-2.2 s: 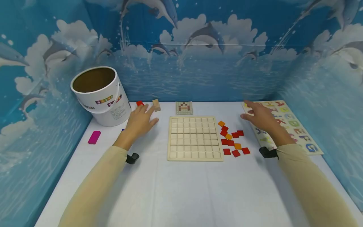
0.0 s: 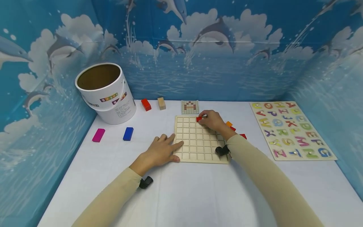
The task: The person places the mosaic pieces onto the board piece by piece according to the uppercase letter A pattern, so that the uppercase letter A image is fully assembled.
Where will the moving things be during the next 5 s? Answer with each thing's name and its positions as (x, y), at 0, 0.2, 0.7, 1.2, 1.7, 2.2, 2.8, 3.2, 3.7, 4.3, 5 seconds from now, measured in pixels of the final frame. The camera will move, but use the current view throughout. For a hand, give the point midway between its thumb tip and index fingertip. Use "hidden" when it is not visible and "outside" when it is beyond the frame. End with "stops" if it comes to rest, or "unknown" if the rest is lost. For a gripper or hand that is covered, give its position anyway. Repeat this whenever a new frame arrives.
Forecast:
red square mosaic tile: (243, 136) (243, 136) (243, 136) (242, 136) (246, 127) (211, 119) (192, 124) stops
right hand: (204, 119) (206, 118) (245, 121) (248, 136) (248, 126) (217, 118) (198, 124) (206, 119) (246, 126) (248, 128) (259, 151)

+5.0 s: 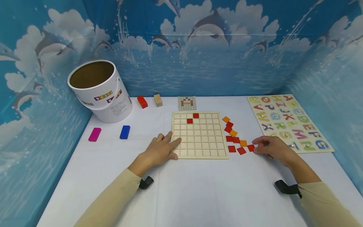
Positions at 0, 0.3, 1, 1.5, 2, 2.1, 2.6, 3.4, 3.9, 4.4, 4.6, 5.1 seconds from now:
red square mosaic tile: (251, 148) (252, 149) (217, 125) (186, 126) (183, 126) stops
red square mosaic tile: (242, 151) (242, 151) (242, 151) (242, 151) (242, 151) (242, 151) (242, 151) (244, 148) (227, 130) (192, 130) (185, 132) (183, 132)
right hand: (257, 146) (258, 148) (220, 123) (191, 125) (191, 126) (196, 126) (236, 135) (248, 148) (231, 130) (198, 130) (191, 132) (196, 129)

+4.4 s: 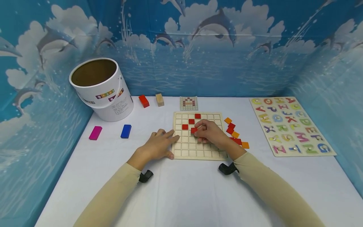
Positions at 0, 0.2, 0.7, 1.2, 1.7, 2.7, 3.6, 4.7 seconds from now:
red square mosaic tile: (194, 131) (187, 132) stops
red square mosaic tile: (231, 126) (231, 126) (231, 126) (231, 126) (237, 124) (242, 119) (200, 129) (185, 139)
right hand: (200, 130) (193, 133) (198, 130) (244, 125) (245, 126) (247, 119) (207, 129) (200, 136)

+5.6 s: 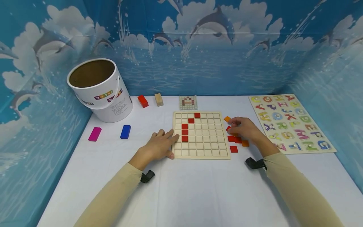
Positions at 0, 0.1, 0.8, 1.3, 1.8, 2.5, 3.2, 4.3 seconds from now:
red square mosaic tile: (229, 129) (229, 129) (233, 118) (213, 115) (204, 121) stops
red square mosaic tile: (234, 149) (234, 149) (234, 149) (234, 149) (234, 149) (234, 149) (233, 149) (225, 126)
right hand: (233, 127) (233, 128) (236, 117) (219, 114) (210, 120) (234, 125) (241, 149) (230, 125)

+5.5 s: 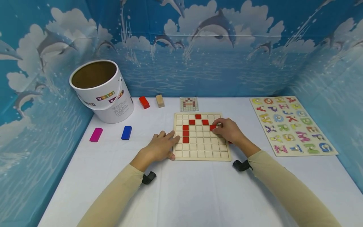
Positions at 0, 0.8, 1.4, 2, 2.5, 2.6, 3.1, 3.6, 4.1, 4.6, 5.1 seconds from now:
red square mosaic tile: hidden (238, 142) (239, 144) (240, 133) (227, 128) (224, 129) (214, 133) stops
red square mosaic tile: (230, 142) (230, 142) (230, 142) (230, 142) (230, 142) (230, 142) (230, 141) (230, 141) (230, 140) (232, 140) (231, 134)
right hand: (218, 127) (243, 139) (243, 144) (243, 134) (233, 129) (230, 130) (221, 133) (223, 131) (236, 137) (235, 139) (234, 133)

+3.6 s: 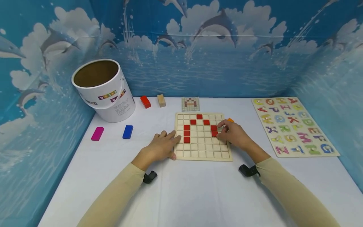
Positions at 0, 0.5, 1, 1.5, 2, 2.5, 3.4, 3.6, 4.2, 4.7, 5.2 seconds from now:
red square mosaic tile: (232, 141) (232, 140) (234, 140) (232, 134) (221, 135) (215, 140) stops
orange square mosaic tile: (230, 120) (230, 120) (230, 120) (230, 120) (230, 120) (230, 120) (229, 121) (230, 121) (233, 118) (226, 121) (207, 128)
right hand: (224, 131) (238, 137) (236, 139) (235, 133) (227, 136) (222, 140) (234, 119) (234, 122) (237, 117) (231, 120) (212, 129)

